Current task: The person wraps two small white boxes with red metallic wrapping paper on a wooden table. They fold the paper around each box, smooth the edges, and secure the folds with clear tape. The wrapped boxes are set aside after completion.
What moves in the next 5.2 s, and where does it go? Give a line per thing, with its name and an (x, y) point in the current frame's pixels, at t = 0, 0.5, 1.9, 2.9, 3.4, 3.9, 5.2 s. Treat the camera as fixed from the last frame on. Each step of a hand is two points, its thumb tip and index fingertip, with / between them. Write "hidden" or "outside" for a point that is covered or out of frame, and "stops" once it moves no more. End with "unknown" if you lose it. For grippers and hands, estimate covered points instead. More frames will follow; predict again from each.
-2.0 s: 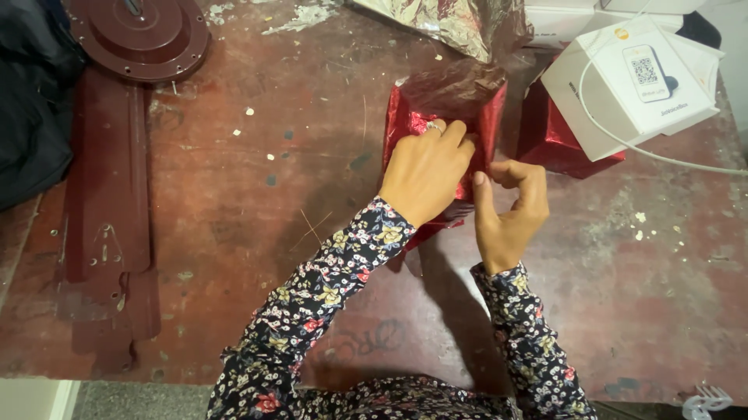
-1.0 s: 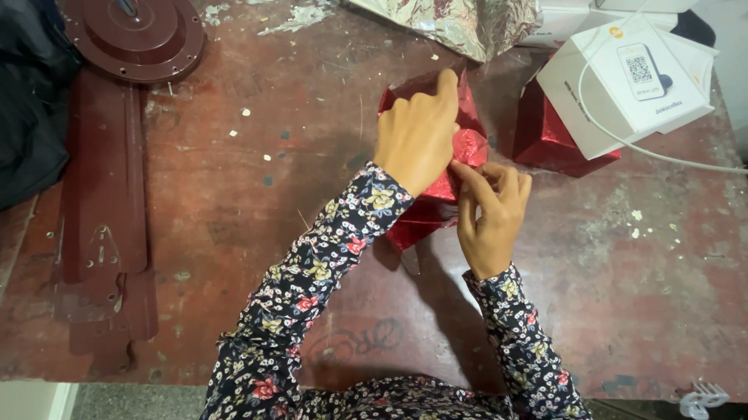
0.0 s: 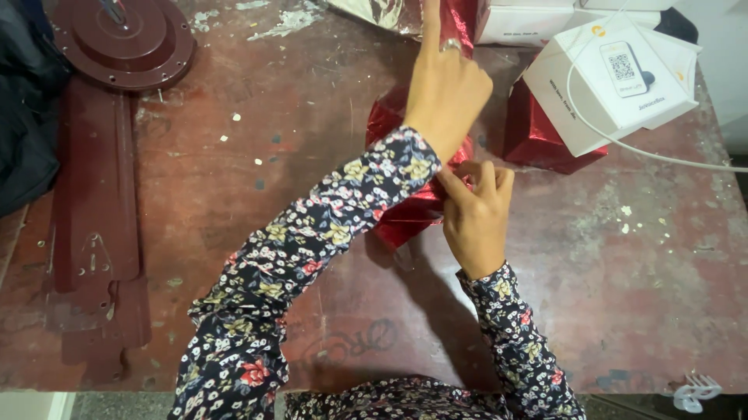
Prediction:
right hand: (457, 196)/(441, 169) (458, 196)/(431, 155) (455, 192)/(428, 150) (451, 192)/(425, 147) (453, 191)/(431, 150) (453, 195)/(424, 150) (454, 195)/(424, 149)

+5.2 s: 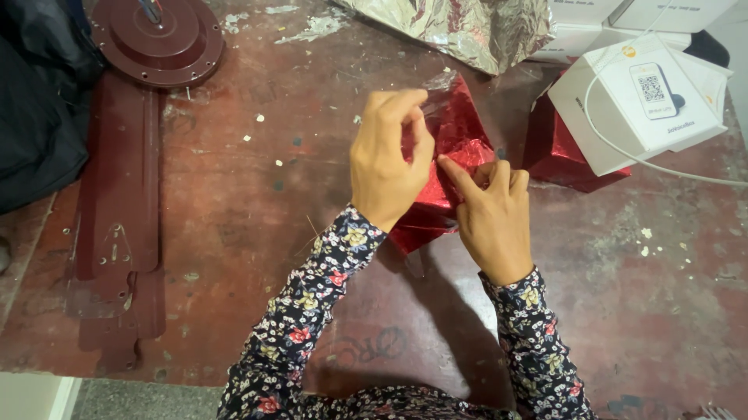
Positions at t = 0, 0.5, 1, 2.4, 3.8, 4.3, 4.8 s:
left hand: (418, 120)/(416, 92) (408, 145)/(384, 121) (425, 159)/(381, 131) (417, 152)/(390, 96) (410, 136)/(395, 96) (413, 82)/(409, 65) (419, 117)/(416, 76)
right hand: (473, 203)/(445, 157) (472, 204)/(443, 155) (471, 203)/(444, 156) (460, 186)/(440, 154) (431, 185)/(423, 146) (430, 184)/(417, 146) (431, 187)/(425, 158)

